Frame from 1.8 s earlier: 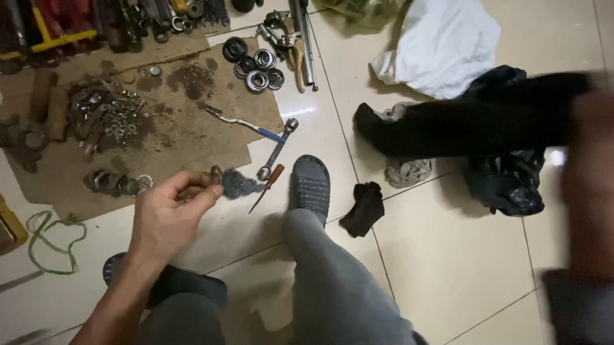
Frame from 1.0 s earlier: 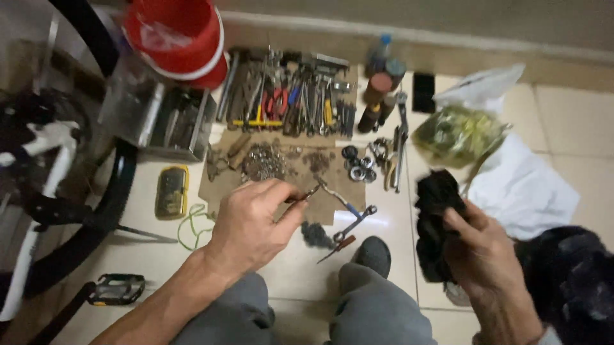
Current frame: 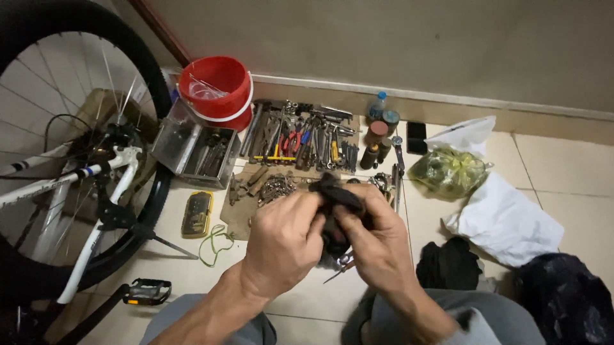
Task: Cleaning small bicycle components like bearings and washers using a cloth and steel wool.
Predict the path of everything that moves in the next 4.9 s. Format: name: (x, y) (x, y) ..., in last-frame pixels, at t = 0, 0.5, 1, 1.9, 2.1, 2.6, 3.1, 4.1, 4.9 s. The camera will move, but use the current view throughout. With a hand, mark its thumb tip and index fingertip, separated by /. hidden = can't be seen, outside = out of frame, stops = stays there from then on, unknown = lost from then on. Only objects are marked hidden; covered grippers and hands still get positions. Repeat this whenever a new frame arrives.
metal ring washer: hidden hidden (306, 187) (291, 177) (290, 179) (289, 177) (290, 182) (293, 193) (288, 205)
small black cloth: (337, 211) (332, 210) (332, 280) (324, 282) stops
steel wool: (334, 251) (334, 251) (334, 251) (323, 241) (328, 198) (308, 166) (289, 178) (308, 163) (312, 188)
left hand: (319, 216)/(322, 205) (311, 211)/(318, 194) (297, 193)/(301, 187) (286, 187)/(284, 175) (284, 186)/(287, 180) (283, 182)/(285, 176) (276, 194)/(285, 189) (282, 194)/(291, 185) (283, 200)/(288, 181)
right hand: (341, 214)/(332, 197) (337, 197)/(332, 189) (329, 267)/(331, 257) (319, 247)/(326, 232) (330, 193)/(326, 184) (301, 191)/(297, 151) (291, 201)/(275, 170) (310, 166)/(310, 152) (313, 172)/(304, 159)

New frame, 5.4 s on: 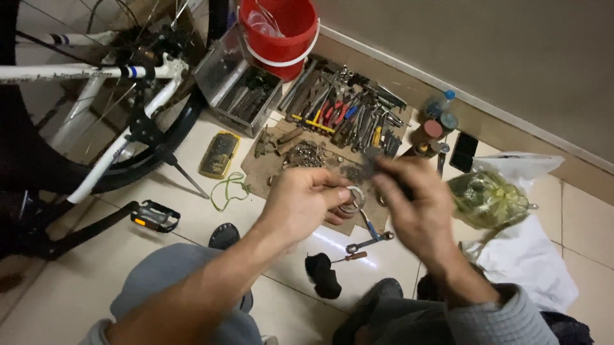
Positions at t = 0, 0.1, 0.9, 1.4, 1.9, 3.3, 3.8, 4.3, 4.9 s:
metal ring washer: (351, 199) (350, 200) (350, 198) (365, 190) (356, 177) (354, 177) (350, 199) (356, 203) (360, 205)
steel wool: (374, 165) (386, 164) (371, 210) (378, 208) (399, 177) (404, 183) (365, 189) (382, 179) (383, 189)
left hand: (345, 194)/(346, 183) (343, 193)/(345, 183) (344, 190)/(355, 183) (359, 197)/(354, 189) (356, 181)/(353, 182) (348, 182)/(348, 177) (354, 195)/(357, 189) (348, 200)/(349, 193) (350, 198)/(358, 195)
right hand: (373, 179)/(376, 163) (383, 182)/(384, 164) (363, 206)/(358, 198) (374, 183)/(370, 185) (394, 190)/(401, 159) (398, 191)/(408, 163) (368, 209)/(368, 197) (383, 194)/(383, 182) (383, 206)/(386, 193)

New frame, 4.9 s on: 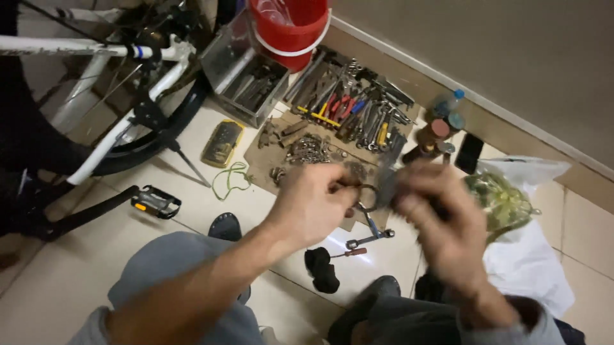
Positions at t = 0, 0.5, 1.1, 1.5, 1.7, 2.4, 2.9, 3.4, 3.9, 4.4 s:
metal ring washer: (365, 197) (364, 178) (357, 182) (367, 172) (374, 175) (398, 184) (394, 190) (400, 186) (393, 194) (401, 190)
steel wool: (390, 182) (399, 172) (374, 224) (398, 187) (390, 187) (412, 166) (402, 175) (409, 190) (412, 177) (417, 179)
left hand: (354, 190)/(363, 187) (354, 180)/(355, 177) (349, 181)/(350, 178) (357, 176)/(360, 169) (369, 174)/(377, 169) (388, 193)/(400, 187) (390, 195)/(398, 191) (396, 197)/(393, 193) (388, 199)/(400, 197) (394, 195)/(401, 193)
right hand: (389, 200)/(392, 187) (395, 178)/(398, 164) (362, 235)/(364, 215) (426, 174)/(405, 155) (409, 187)/(400, 168) (416, 169)/(416, 154) (404, 177)/(404, 170) (402, 192)/(391, 177) (415, 194)/(418, 176) (433, 182)/(421, 166)

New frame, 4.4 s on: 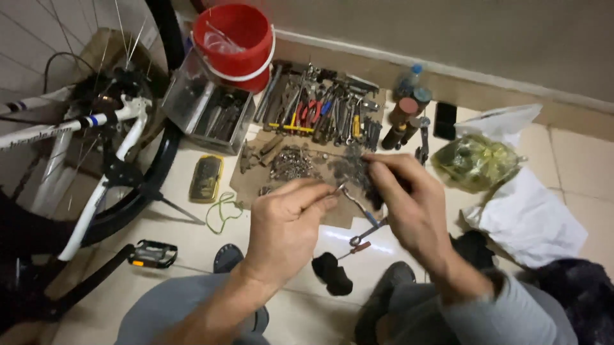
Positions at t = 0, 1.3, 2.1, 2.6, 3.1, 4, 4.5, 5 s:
metal ring washer: (339, 190) (340, 201) (350, 195) (347, 199) (341, 200) (333, 203) (328, 171) (324, 162)
steel wool: (359, 172) (345, 177) (365, 191) (377, 177) (357, 183) (381, 165) (366, 238) (352, 257)
left hand: (334, 197)/(339, 193) (340, 206)/(344, 200) (335, 211)/(345, 197) (338, 211)/(346, 195) (332, 204)/(339, 186) (331, 202)/(332, 199) (315, 174)/(321, 170) (313, 168)/(321, 163)
right hand: (373, 171)/(361, 159) (351, 189)/(348, 175) (355, 204)/(345, 191) (386, 183)/(383, 158) (360, 206)/(355, 186) (369, 163)/(373, 153) (366, 253)/(363, 241) (343, 278)/(347, 265)

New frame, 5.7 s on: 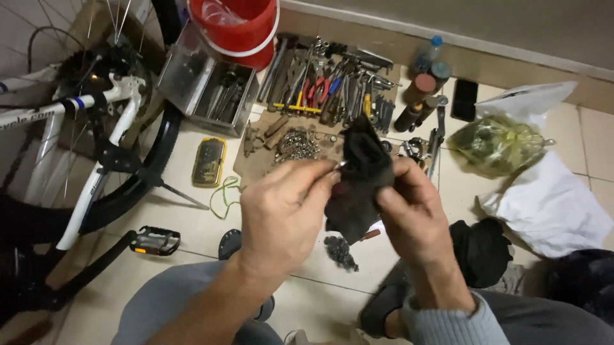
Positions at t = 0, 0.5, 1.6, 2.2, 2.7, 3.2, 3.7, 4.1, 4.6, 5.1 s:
metal ring washer: (340, 166) (359, 194) hidden (375, 217) hidden hidden hidden hidden hidden hidden
small black cloth: (359, 180) (378, 192) (376, 219) (395, 227) (398, 231) (391, 229) (394, 226) (391, 234) (386, 225) (382, 224)
left hand: (329, 180)/(332, 162) (344, 197)/(356, 196) (360, 211)/(375, 210) (370, 225)/(379, 219) (373, 235)/(386, 216) (369, 223)/(372, 217) (369, 236)/(375, 221) (367, 230)/(378, 210) (365, 231)/(370, 232) (359, 221)/(365, 219)
right hand: (384, 197)/(380, 178) (387, 183)/(398, 186) (393, 215)/(400, 198) (422, 212)/(422, 199) (417, 226)/(422, 214) (411, 227)/(419, 215) (410, 226)/(417, 215) (406, 229)/(412, 212) (387, 238)/(407, 212) (385, 229)/(403, 213)

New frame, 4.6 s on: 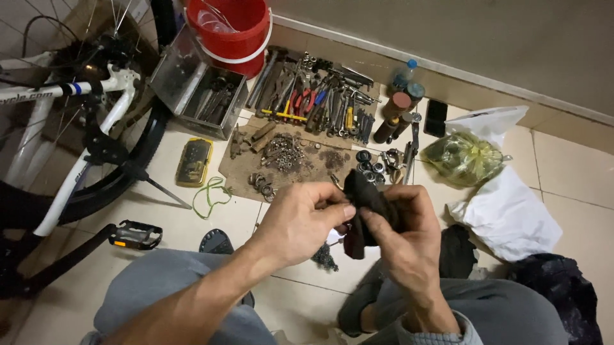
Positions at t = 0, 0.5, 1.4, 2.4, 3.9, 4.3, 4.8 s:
metal ring washer: hidden hidden hidden (336, 204) (351, 212) (347, 209) (337, 207)
small black cloth: (365, 211) (362, 212) (369, 200) (383, 210) (332, 255) stops
large black cloth: (457, 252) (457, 252) (457, 252) (457, 252) (457, 252) (459, 254) (558, 228)
left hand: (347, 213)/(350, 216) (341, 203)/(346, 202) (348, 209)/(350, 198) (331, 201)/(337, 196) (341, 204)/(346, 207) (340, 200)/(345, 202) (335, 201)/(339, 197)
right hand: (366, 221)/(383, 198) (364, 213)/(380, 200) (373, 197)/(387, 188) (385, 207)/(395, 196) (489, 320)/(490, 323) (447, 291)/(457, 295) outside

